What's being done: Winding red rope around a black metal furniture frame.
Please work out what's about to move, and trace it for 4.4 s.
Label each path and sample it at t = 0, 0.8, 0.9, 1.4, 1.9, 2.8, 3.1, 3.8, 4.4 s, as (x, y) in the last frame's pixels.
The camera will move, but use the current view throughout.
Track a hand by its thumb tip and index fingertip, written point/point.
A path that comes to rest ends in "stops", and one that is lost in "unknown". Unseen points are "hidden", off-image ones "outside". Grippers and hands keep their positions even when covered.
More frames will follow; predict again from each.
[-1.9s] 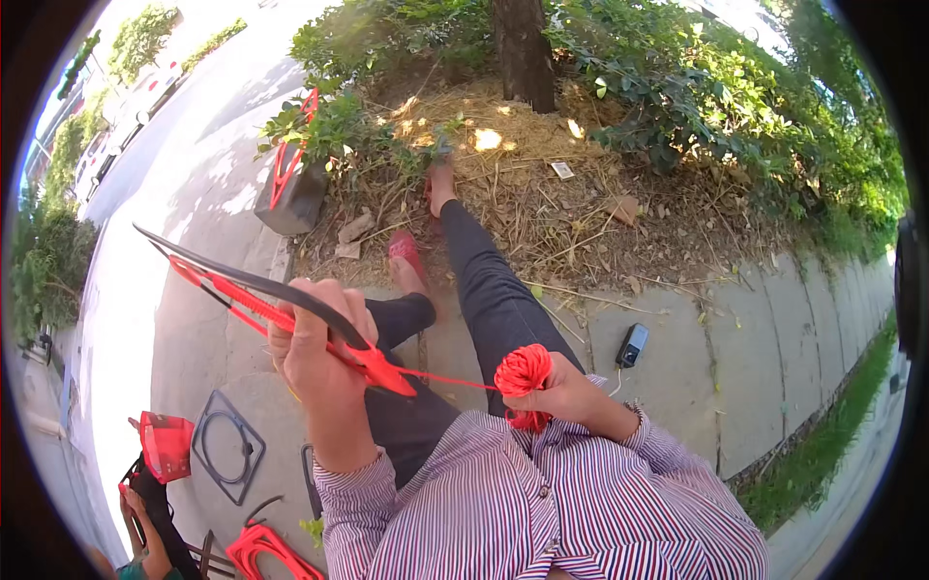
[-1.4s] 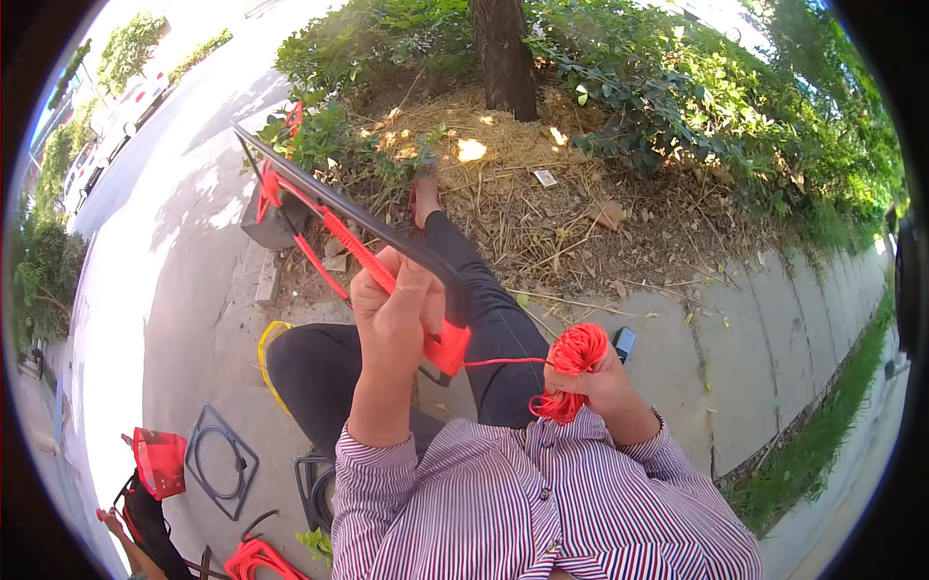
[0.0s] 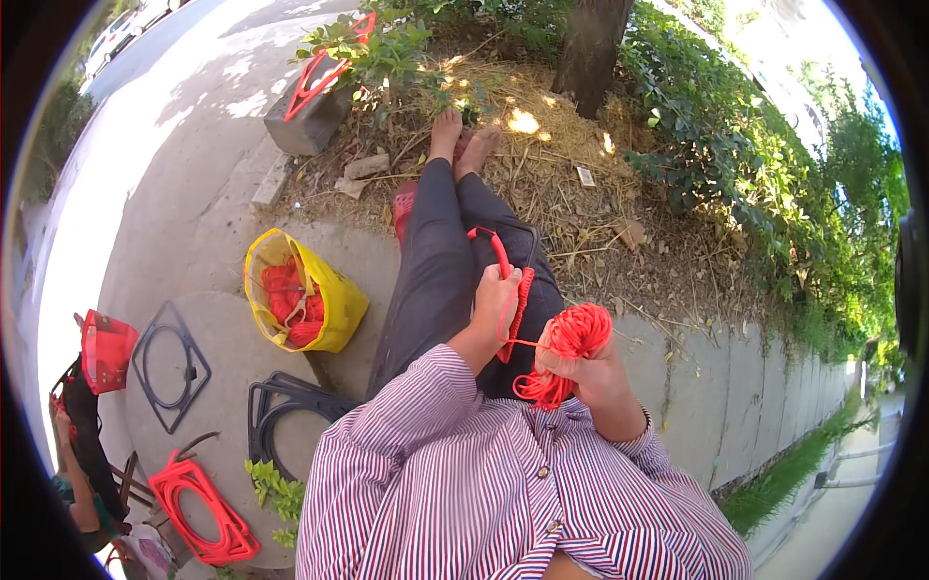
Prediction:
black metal frame partly wrapped in red rope: (508, 275) (491, 294) (492, 295) (518, 258) (513, 294) (513, 296) (509, 305) (524, 302) (512, 294)
bundle of red rope: (568, 349) (610, 374) (621, 376) (622, 339) (568, 273) (704, 343) (646, 380) (502, 277) (578, 267)
left hand: (514, 268)/(515, 273) (489, 289)/(492, 283) (490, 291)/(491, 281) (563, 316)/(564, 274) (513, 235)/(511, 235) (518, 246)/(519, 258) (519, 261)/(519, 264) (516, 270)/(515, 246) (522, 285)/(520, 265)
right hand: (544, 362)/(551, 354) (580, 389)/(591, 374) (597, 394)/(606, 376) (589, 365)/(596, 328) (543, 274)/(543, 261) (717, 327)/(701, 331) (649, 360)/(644, 358) (573, 288)/(548, 279) (581, 281)/(597, 274)

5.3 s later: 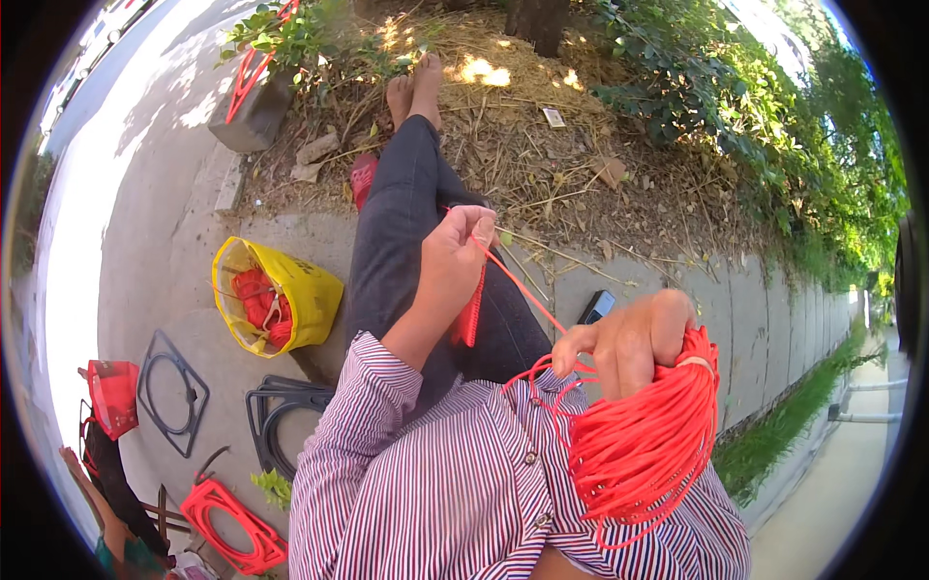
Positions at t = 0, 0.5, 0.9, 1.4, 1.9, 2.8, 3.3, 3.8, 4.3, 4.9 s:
black metal frame partly wrapped in red rope: (476, 275) (479, 266) (480, 269) (477, 264) (479, 279) (479, 270) (455, 224) (455, 224) (477, 256) (477, 257)
bundle of red rope: (653, 428) (504, 249) (510, 232) (492, 231) (493, 232) (678, 294) (517, 258) (488, 217) (548, 244) (545, 251)
left hand: (491, 224)/(486, 216) (476, 210)/(481, 216) (470, 205)/(483, 224) (462, 214)/(458, 219) (460, 210)/(462, 218) (483, 232)/(478, 239) (509, 268)/(506, 221) (468, 224)/(476, 208) (501, 262)/(494, 241) (506, 261)/(494, 247)
right hand: (702, 385)/(669, 366) (512, 259)/(514, 230) (505, 234)/(513, 209) (489, 244)/(490, 221) (491, 244)/(494, 205) (703, 281)/(680, 269) (550, 268)/(512, 279) (490, 242)/(493, 214) (576, 244)/(565, 204) (589, 223)/(552, 214)

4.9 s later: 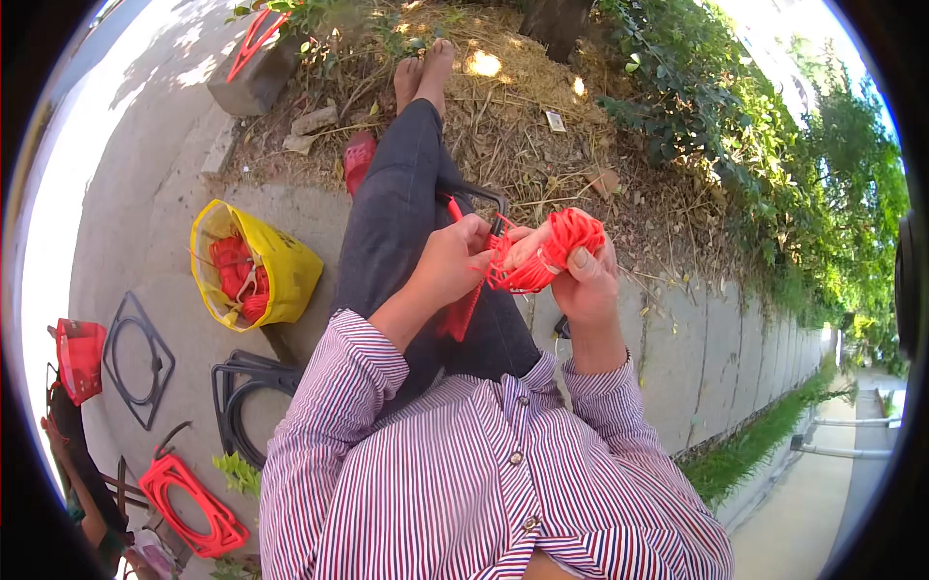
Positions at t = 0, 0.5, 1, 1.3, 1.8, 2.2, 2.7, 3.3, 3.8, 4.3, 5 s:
black metal frame partly wrapped in red rope: (473, 246) (477, 253) (475, 260) (475, 255) (478, 259) (475, 260) (474, 262) (463, 264) (451, 264) (445, 263) (522, 178)
bundle of red rope: (549, 248) (545, 390) (578, 285) (505, 246) (677, 268) (752, 383) (550, 269) (519, 268) (535, 308) (528, 310) (675, 272)
left hand: (500, 255)/(489, 240) (499, 255)/(492, 230) (457, 174)/(472, 189) (474, 188)/(469, 212) (478, 195)/(482, 219) (488, 200)/(485, 223) (473, 245)/(471, 250) (322, 368)/(320, 370) (364, 171)/(366, 169) (322, 346)/(326, 348) (273, 327)/(278, 325)
right hand: (597, 225)/(560, 212) (599, 385)/(546, 352) (588, 299)/(584, 269) (492, 234)/(494, 210) (705, 256)/(680, 242) (768, 371)/(750, 367) (548, 259)/(542, 251) (495, 263)/(495, 251) (507, 297)/(504, 287) (502, 301)/(497, 292) (633, 236)/(630, 222)

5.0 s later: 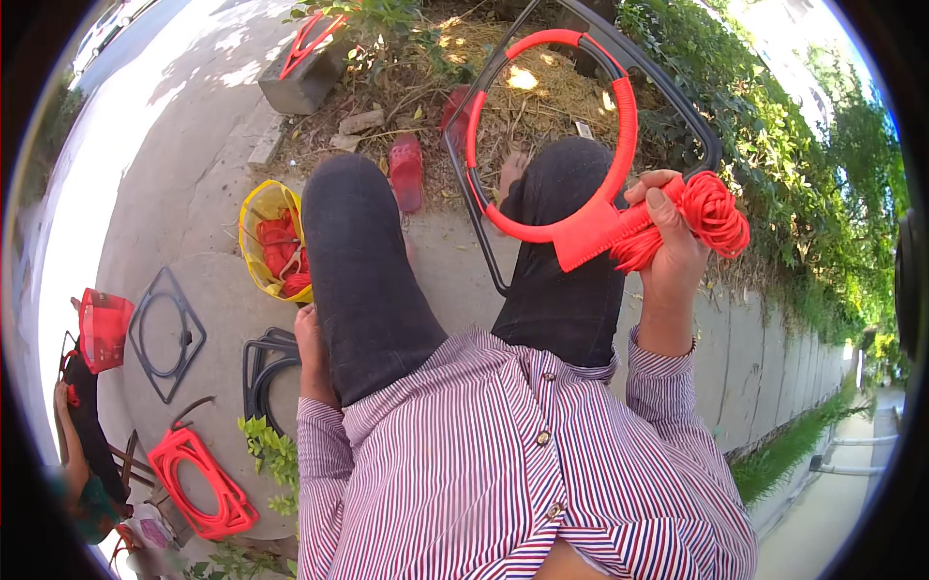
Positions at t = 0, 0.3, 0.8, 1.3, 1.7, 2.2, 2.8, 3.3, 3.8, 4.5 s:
black metal frame partly wrapped in red rope: (559, 142) (564, 119) (566, 142) (570, 164) (574, 184) (585, 230) (582, 246) (572, 239) (645, 344) (558, 226)
bundle of red rope: (688, 220) (666, 158) (630, 144) (643, 153) (636, 186) (649, 198) (650, 195) (633, 184) (789, 234) (617, 178)
small wooden folding stool: hidden hidden hidden (455, 349) (456, 356) (448, 366) (443, 377) (443, 382) (445, 395) (464, 425)
left hand: (314, 303)/(318, 303) (343, 245)/(342, 236) (475, 365)/(466, 364) (485, 389)/(477, 393) (485, 393)/(478, 400) (479, 400)/(478, 402) (482, 407)/(479, 409) (488, 413)/(489, 423) (495, 432)/(488, 435) (518, 465)/(511, 471)
right hand: (650, 190)/(647, 181) (638, 132)/(641, 123) (610, 129)/(610, 123) (626, 137)/(626, 132) (646, 153)/(642, 147) (652, 169)/(649, 164) (652, 170)/(649, 166) (614, 196)/(615, 193) (543, 285)/(548, 281) (617, 170)/(624, 169)

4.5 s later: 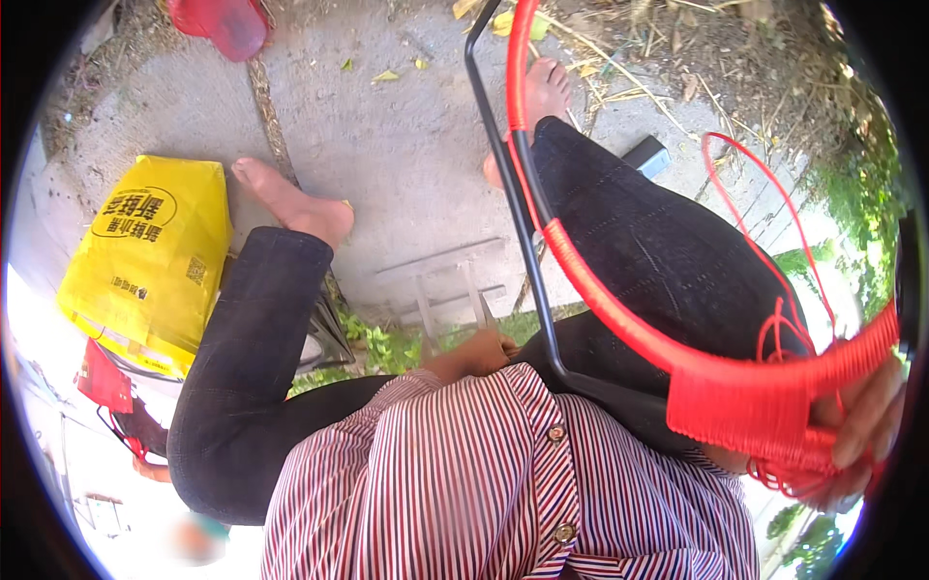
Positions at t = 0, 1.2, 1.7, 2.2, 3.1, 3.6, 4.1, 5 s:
black metal frame partly wrapped in red rope: (668, 290) (699, 422) (546, 431) (539, 462) (494, 369) (475, 288) (549, 315) (543, 292)
bundle of red rope: (798, 467) (800, 402) (626, 444) (573, 450) (639, 442) (729, 454) (630, 348) (684, 363)
left hand: (516, 364)/(508, 357) (501, 312)/(492, 285) (501, 418)/(497, 405) (497, 426)/(500, 399) (508, 380)/(525, 373) (508, 296)/(512, 291) (515, 291)/(551, 281) (559, 303)/(552, 273)
right hand: (841, 396)/(855, 362) (789, 431)/(817, 412) (597, 463)/(608, 458) (538, 460)/(543, 451) (618, 458)/(623, 445) (735, 459)/(739, 450) (611, 360)/(609, 335) (686, 371)/(674, 343)

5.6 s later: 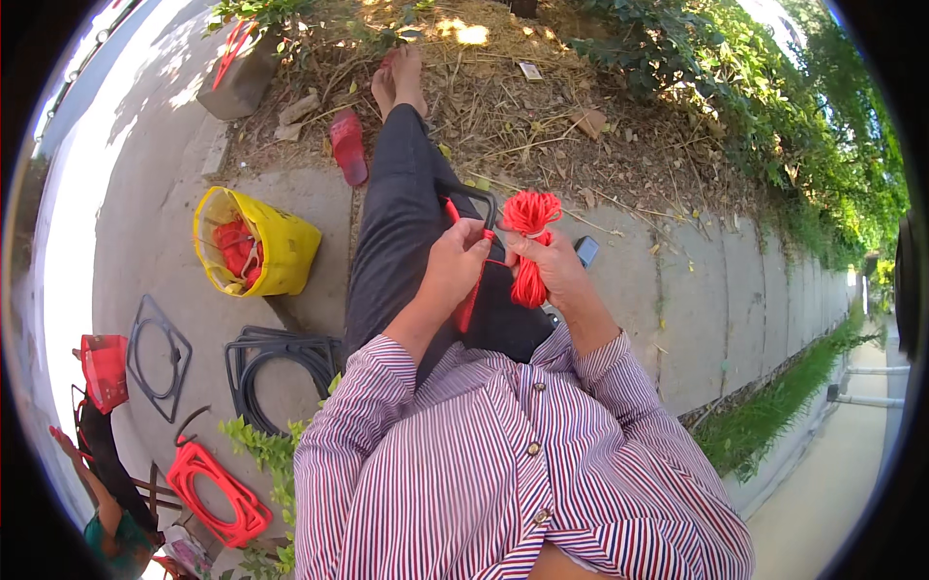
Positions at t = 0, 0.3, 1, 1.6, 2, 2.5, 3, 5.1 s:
black metal frame partly wrapped in red rope: (470, 254) (469, 256) (472, 256) (471, 252) (471, 251) (477, 252) (473, 256) (470, 231)
bundle of red rope: (531, 242) (535, 245) (445, 207) (533, 206) (559, 422) (592, 518) (653, 266) (523, 269)
left hand: (485, 242)/(483, 232) (479, 247)/(476, 236) (438, 196)/(448, 183) (482, 241)/(473, 220) (490, 247)/(483, 225) (493, 244)/(490, 228) (485, 206)/(492, 227) (535, 286)/(540, 263)
right hand: (514, 235)/(509, 234) (519, 236)/(517, 233) (518, 209)/(509, 192) (539, 217)/(542, 203) (615, 437)/(552, 408) (659, 507)/(537, 527) (690, 233)/(655, 223) (536, 280)/(502, 297)

